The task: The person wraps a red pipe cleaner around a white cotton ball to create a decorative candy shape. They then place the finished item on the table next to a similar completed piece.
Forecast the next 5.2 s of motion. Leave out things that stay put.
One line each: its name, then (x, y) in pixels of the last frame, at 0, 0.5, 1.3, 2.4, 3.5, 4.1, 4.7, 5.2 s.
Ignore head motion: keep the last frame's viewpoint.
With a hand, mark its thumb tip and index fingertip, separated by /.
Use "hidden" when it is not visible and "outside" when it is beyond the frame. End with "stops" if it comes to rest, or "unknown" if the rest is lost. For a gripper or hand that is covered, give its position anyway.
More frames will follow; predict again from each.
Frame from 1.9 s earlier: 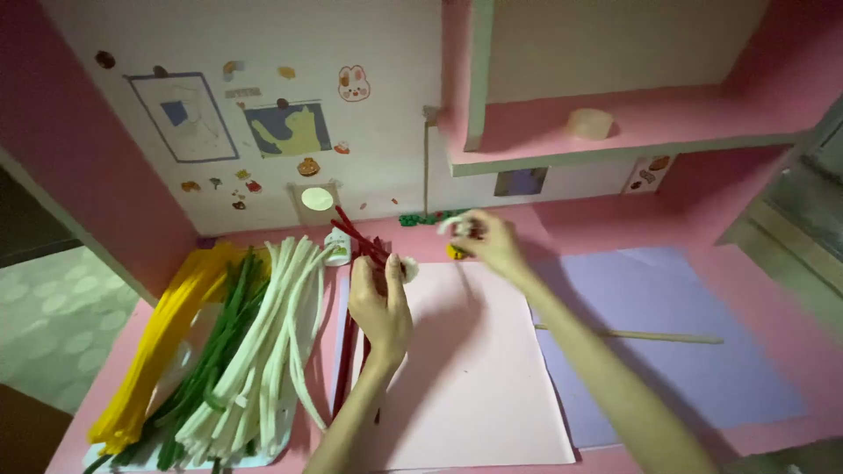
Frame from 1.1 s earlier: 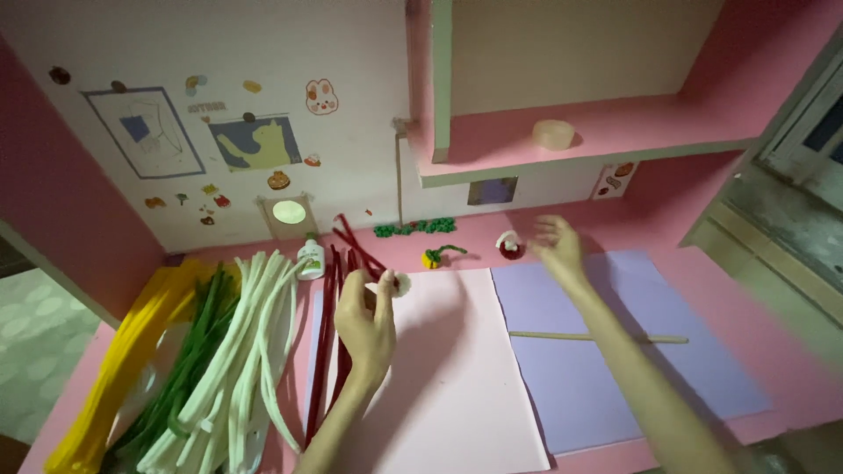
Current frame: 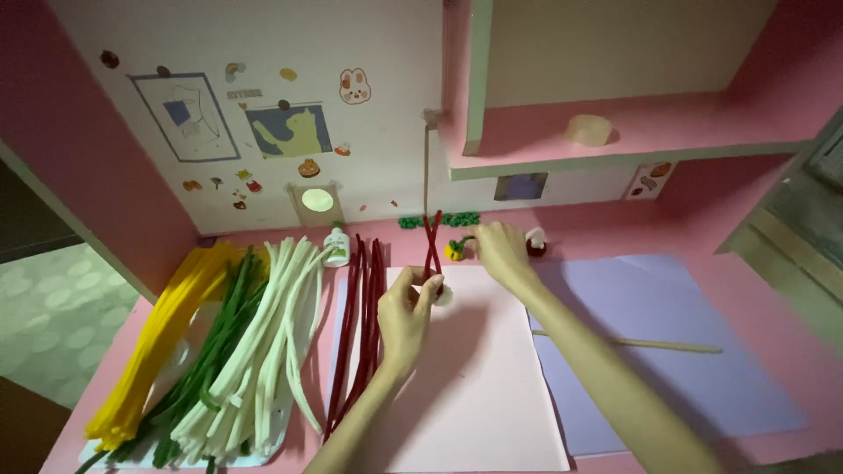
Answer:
white ball with red pipe cleaner: (439, 288) (442, 293) (453, 292) (464, 289) (483, 277) (469, 298) (457, 307) (465, 297)
left hand: (443, 278)/(437, 280) (451, 280)/(440, 283) (451, 279)/(440, 285) (454, 293)/(454, 295) (408, 273)/(425, 280) (471, 310)/(466, 296) (410, 269)/(432, 282) (452, 289)/(455, 277)
right hand: (471, 244)/(463, 242) (454, 250)/(454, 240) (467, 287)/(447, 297) (465, 290)/(464, 277) (488, 283)/(484, 272) (473, 297)/(468, 284) (456, 305)/(453, 296) (466, 292)/(461, 288)

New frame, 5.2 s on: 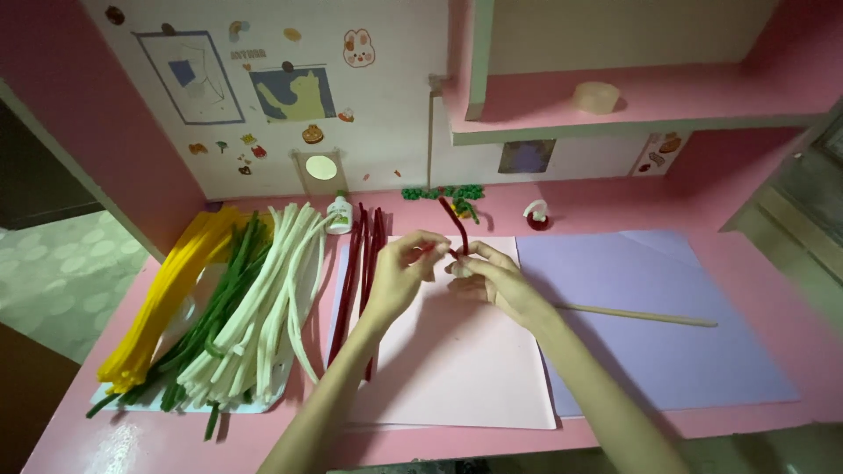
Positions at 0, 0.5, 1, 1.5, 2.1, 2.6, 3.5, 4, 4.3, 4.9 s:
white ball with red pipe cleaner: (460, 261) (457, 278) (475, 252) (466, 255) (462, 264) (461, 269) (471, 264) (472, 265) (476, 267) (472, 278)
left hand: (447, 252)/(450, 240) (407, 226)/(431, 246) (422, 241)/(428, 233) (460, 268)/(463, 251) (454, 285)/(458, 271) (452, 283)/(458, 270) (467, 273)/(465, 279) (484, 281)/(485, 288) (468, 290)/(470, 291) (460, 269)/(472, 267)
right hand: (461, 257)/(457, 254) (464, 265)/(448, 270) (472, 263)/(471, 241) (477, 253)/(465, 244) (463, 268)/(454, 250) (465, 268)/(453, 259) (470, 241)/(461, 254) (459, 244)/(467, 280) (474, 255)/(476, 270) (468, 253)/(466, 283)

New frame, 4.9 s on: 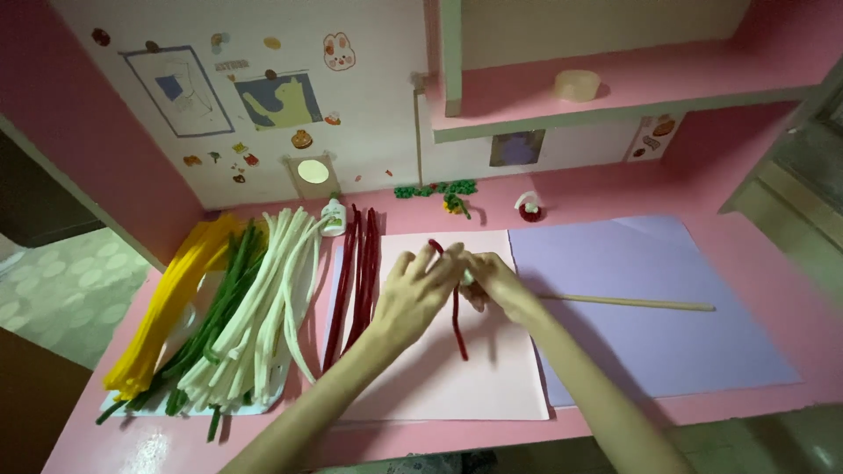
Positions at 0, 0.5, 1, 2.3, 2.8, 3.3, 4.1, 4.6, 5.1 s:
white ball with red pipe cleaner: (462, 276) (454, 264) (448, 255) (463, 247) (454, 264) (452, 267) (451, 293) (457, 314) (459, 315)
left hand: (447, 268)/(458, 266) (436, 254)/(440, 254) (433, 247)/(432, 243) (451, 270)/(465, 263) (445, 259)/(452, 253) (445, 272)/(438, 267) (434, 296)/(425, 300) (443, 316)/(448, 310) (443, 314)/(446, 311)
right hand: (459, 251)/(458, 281) (460, 248)/(452, 268) (459, 243)/(441, 254) (457, 239)/(447, 230) (453, 256)/(438, 246) (454, 283)/(437, 241) (455, 306)/(463, 302) (458, 321)/(468, 318) (469, 317)/(464, 314)

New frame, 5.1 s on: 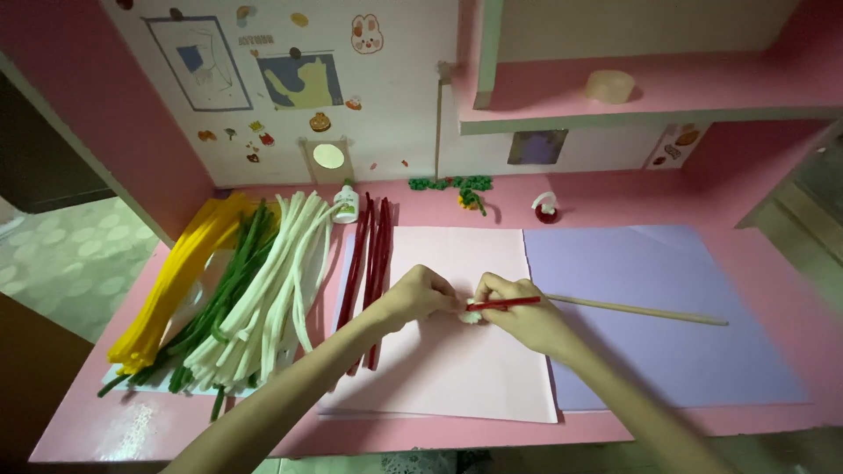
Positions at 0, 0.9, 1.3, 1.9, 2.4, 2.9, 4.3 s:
white ball with red pipe cleaner: (472, 311) (482, 258) (480, 260) (484, 265) (484, 270) (479, 267) (479, 263)
left hand: (454, 308)/(457, 305) (458, 264)/(462, 269) (475, 266)/(477, 268) (476, 270)/(470, 256) (477, 277)/(480, 273) (479, 274)/(480, 265) (484, 269)/(482, 264)
right hand: (483, 313)/(478, 309) (488, 269)/(491, 267) (489, 271)/(492, 277) (495, 274)/(495, 270) (494, 276)/(495, 272) (498, 272)/(500, 271) (507, 268)/(492, 262)

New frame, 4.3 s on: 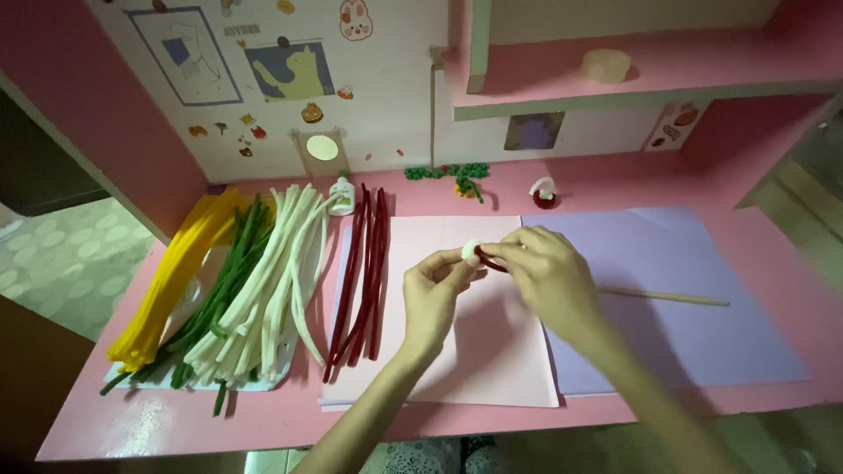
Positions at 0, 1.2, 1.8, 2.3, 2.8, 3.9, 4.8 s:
white ball with red pipe cleaner: (474, 253) (487, 270) (485, 280) (489, 265) (497, 255) (500, 261) (487, 253)
left hand: (479, 259)/(478, 254) (482, 264)/(489, 259) (472, 279)/(466, 288) (471, 265)/(474, 270) (479, 260)/(481, 268) (497, 267)/(495, 267) (488, 254)/(482, 244)
right hand: (502, 257)/(488, 251) (499, 267)/(496, 260) (489, 277)/(488, 282) (492, 276)/(498, 270) (499, 265)/(509, 262) (512, 270)/(514, 260) (524, 273)/(517, 262)

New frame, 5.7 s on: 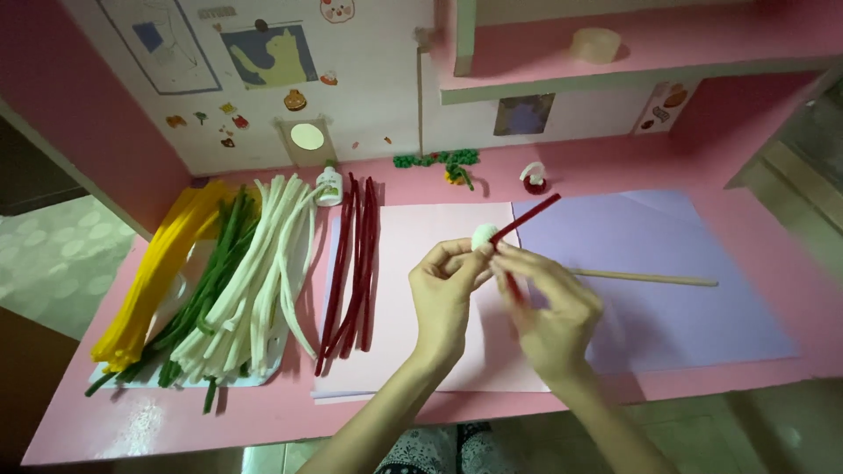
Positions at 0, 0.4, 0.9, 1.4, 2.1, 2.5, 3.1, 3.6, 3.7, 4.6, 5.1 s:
white ball with red pipe cleaner: (487, 240) (490, 238) (500, 251) (497, 258) (494, 256) (494, 254) (499, 259) (495, 289) (495, 289) (501, 260) (503, 245)
left hand: (492, 246)/(485, 244) (491, 241)/(491, 236) (504, 236)/(496, 227) (497, 239)/(501, 237) (488, 250)/(478, 257) (494, 247)/(491, 251) (491, 264)/(493, 248) (490, 272)/(474, 277) (486, 269)/(472, 279) (486, 250)/(474, 257) (486, 242)/(491, 235)
right hand: (494, 266)/(492, 261) (520, 253)/(521, 229) (504, 259)/(500, 237) (509, 257)/(503, 246) (503, 259)/(501, 239) (496, 256)/(499, 239) (506, 264)/(508, 250) (505, 290)/(493, 283) (514, 282)/(489, 269) (512, 264)/(505, 244) (510, 251)/(508, 222)

